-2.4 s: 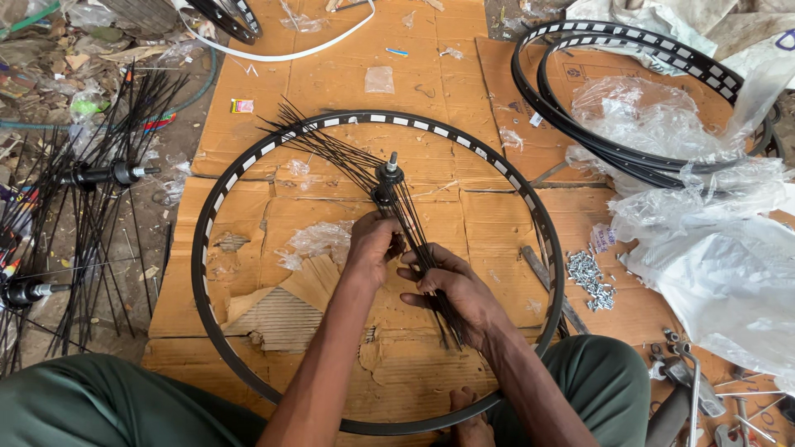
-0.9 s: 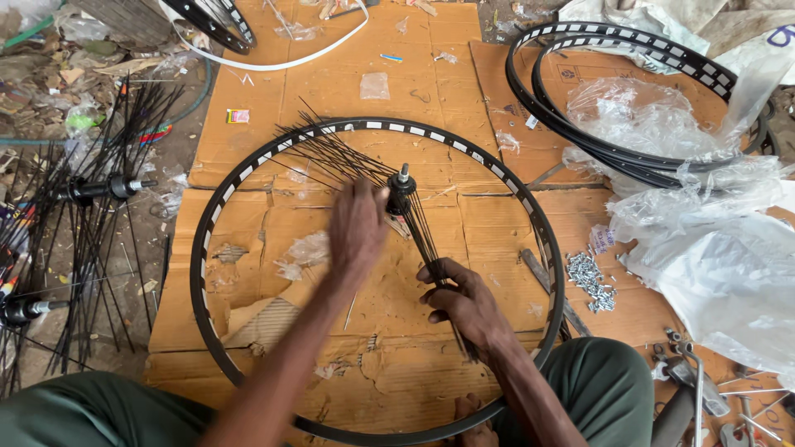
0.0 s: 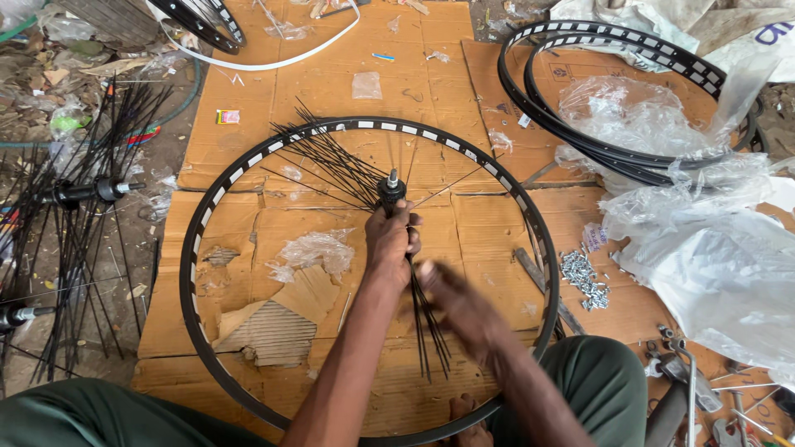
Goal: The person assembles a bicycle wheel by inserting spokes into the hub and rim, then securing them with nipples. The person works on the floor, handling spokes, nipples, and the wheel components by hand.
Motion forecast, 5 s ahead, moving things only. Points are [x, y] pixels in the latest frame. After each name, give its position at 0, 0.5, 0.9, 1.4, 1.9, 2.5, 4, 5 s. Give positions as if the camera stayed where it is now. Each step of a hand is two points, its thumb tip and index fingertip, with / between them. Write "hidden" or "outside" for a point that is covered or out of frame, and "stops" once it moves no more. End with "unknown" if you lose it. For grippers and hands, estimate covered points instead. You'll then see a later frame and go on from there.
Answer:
black bicycle rim with white patches: [369, 279] [369, 279] [369, 279] [369, 279] [369, 279] [369, 279] [355, 277] [343, 276]
left hand: [406, 193]/[415, 199] [397, 211]/[391, 207] [389, 210]/[382, 209] [370, 204]/[358, 184] [396, 217]/[386, 217] [375, 205]/[384, 216] [444, 233]/[416, 222] [522, 272]/[522, 288]
right hand: [425, 272]/[433, 270] [417, 297]/[414, 266] [418, 307]/[415, 269] [418, 299]/[418, 267] [422, 307]/[415, 265] [420, 299]/[413, 258] [552, 275]/[557, 256] [563, 285]/[562, 260]

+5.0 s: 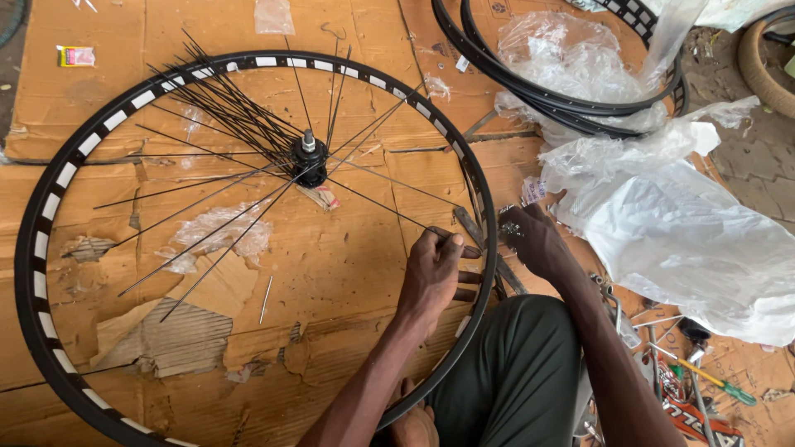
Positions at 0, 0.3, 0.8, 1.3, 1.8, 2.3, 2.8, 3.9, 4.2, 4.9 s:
handful of silver spoke nipples: hidden hidden [553, 226] [511, 261] [510, 255] [512, 255] [520, 249] hidden hidden hidden
left hand: [460, 235]/[461, 251] [461, 234]/[462, 250] [460, 223]/[462, 245] [460, 220]/[461, 241] [460, 202]/[467, 217] [456, 200]/[463, 215] [465, 203]/[467, 219] [472, 207]/[474, 216] [474, 205]/[476, 215] [470, 204]/[427, 206]
right hand: [501, 242]/[500, 216] [510, 229]/[511, 223] [569, 216]/[561, 211] [508, 238]/[498, 232] [509, 238]/[496, 230] [510, 238]/[498, 231] [518, 228]/[513, 221] [507, 197]/[489, 204] [507, 199]/[495, 206] [498, 207]/[492, 202]

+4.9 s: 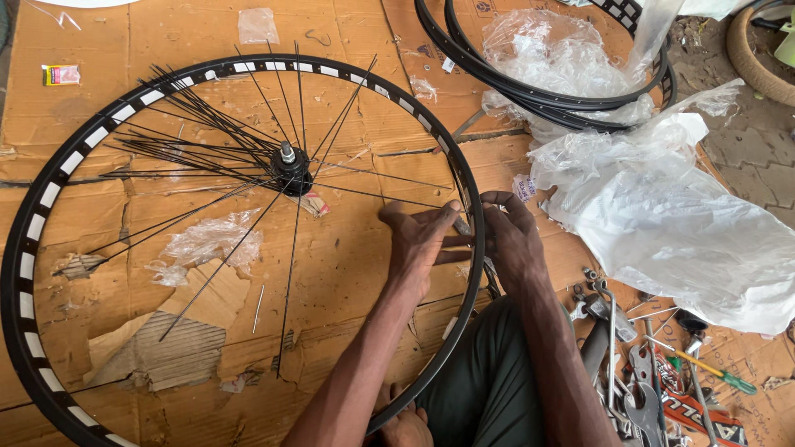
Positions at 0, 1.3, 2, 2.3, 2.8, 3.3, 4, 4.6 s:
black bicycle rim with white patches: [244, 258] [242, 257] [236, 248] [229, 244] [227, 242] [225, 240] [237, 238] [250, 231]
handful of silver spoke nipples: hidden hidden [514, 243] [481, 295] hidden hidden hidden [443, 303]
left hand: [456, 205]/[416, 208] [446, 242]/[451, 258] [462, 253]/[458, 263] [447, 244]/[444, 258] [448, 243]/[442, 254] [446, 241]/[441, 251] [434, 227]/[434, 244] [382, 219]/[391, 229]
right hand: [485, 206]/[480, 202] [490, 197]/[479, 201] [519, 211]/[509, 210] [483, 263]/[473, 262] [474, 268]/[473, 261] [482, 243]/[458, 242] [470, 267]/[466, 257] [438, 267]/[424, 266]

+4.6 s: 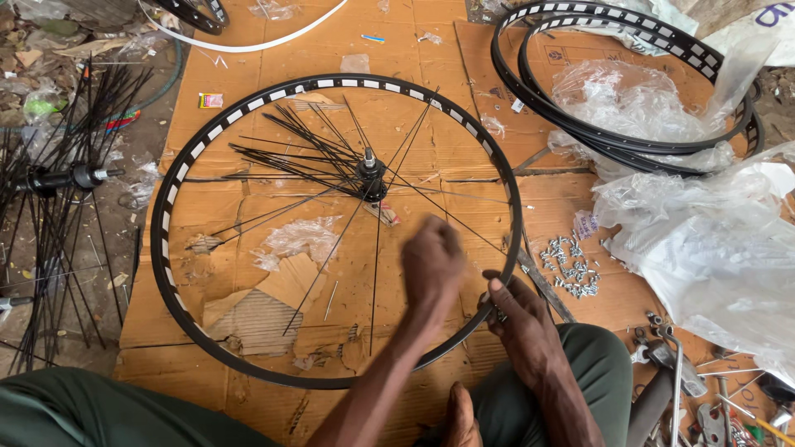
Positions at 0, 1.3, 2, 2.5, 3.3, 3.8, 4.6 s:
black bicycle rim with white patches: [335, 230] [353, 220] [351, 219] [349, 216] [338, 215] [337, 214] [332, 207]
handful of silver spoke nipples: [497, 315] [515, 295] [515, 295] [515, 295] [537, 292] [532, 292] hidden
left hand: [447, 232]/[454, 242] [335, 198]/[345, 181] [342, 229]/[330, 214] [428, 248]/[422, 233] [481, 235]/[483, 247] [480, 239]/[475, 243] [492, 238]/[485, 247]
right hand: [496, 280]/[481, 280] [515, 267]/[504, 252] [510, 271]/[503, 252] [509, 271]/[503, 248] [540, 267]/[532, 254] [537, 267]/[537, 266] [524, 267]/[520, 262]

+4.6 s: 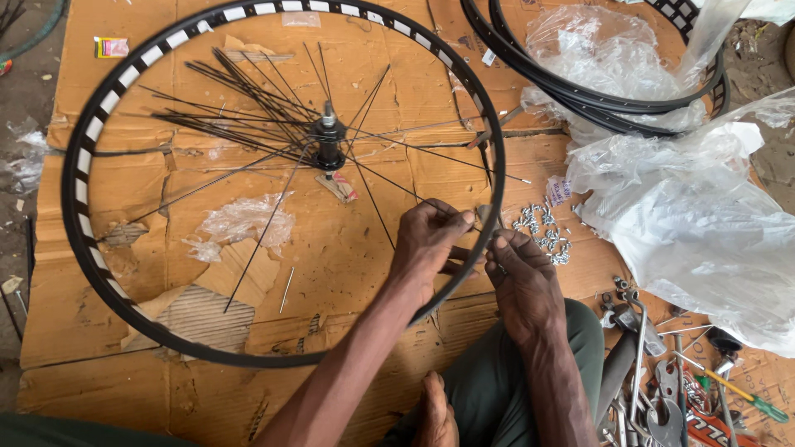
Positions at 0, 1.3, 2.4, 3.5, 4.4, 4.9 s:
black bicycle rim with white patches: [283, 181] [268, 181] [269, 181] [297, 199] [286, 178] [285, 180]
left hand: [470, 212]/[461, 222] [451, 206]/[453, 221] [410, 211]/[378, 198] [477, 222]/[474, 225] [471, 199]/[476, 216] [467, 204]/[455, 209]
right hand: [503, 242]/[498, 237] [527, 215]/[483, 224] [478, 231]/[465, 240] [533, 242]/[534, 225] [516, 245]/[512, 243] [512, 248]/[510, 240]

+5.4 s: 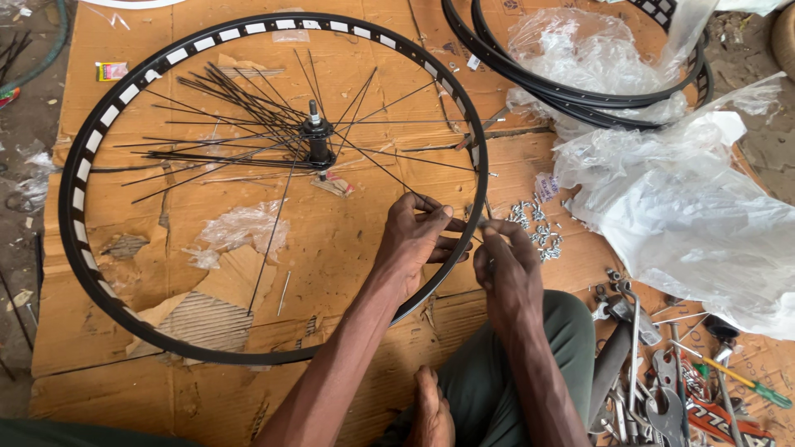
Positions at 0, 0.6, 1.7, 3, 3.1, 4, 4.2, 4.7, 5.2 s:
black bicycle rim with white patches: [273, 189] [273, 189] [296, 188] [303, 195] [302, 194] [283, 200] [282, 199] [278, 197] [261, 192]
handful of silver spoke nipples: hidden [493, 257] hidden hidden hidden [510, 251] [508, 251] [502, 252] hidden
left hand: [449, 206]/[438, 210] [450, 205]/[440, 207] [275, 143]/[279, 124] [302, 189]/[326, 165] [363, 226]/[365, 201] [444, 202]/[441, 210] [448, 202]/[443, 209] [451, 201]/[447, 209] [453, 204]/[451, 216]
right hand: [491, 229]/[483, 230] [508, 230]/[493, 228] [459, 241]/[455, 219] [479, 228]/[470, 206] [480, 228]/[470, 207] [518, 236]/[515, 220] [519, 233]/[518, 226] [503, 227]/[502, 224] [489, 230]/[487, 225]

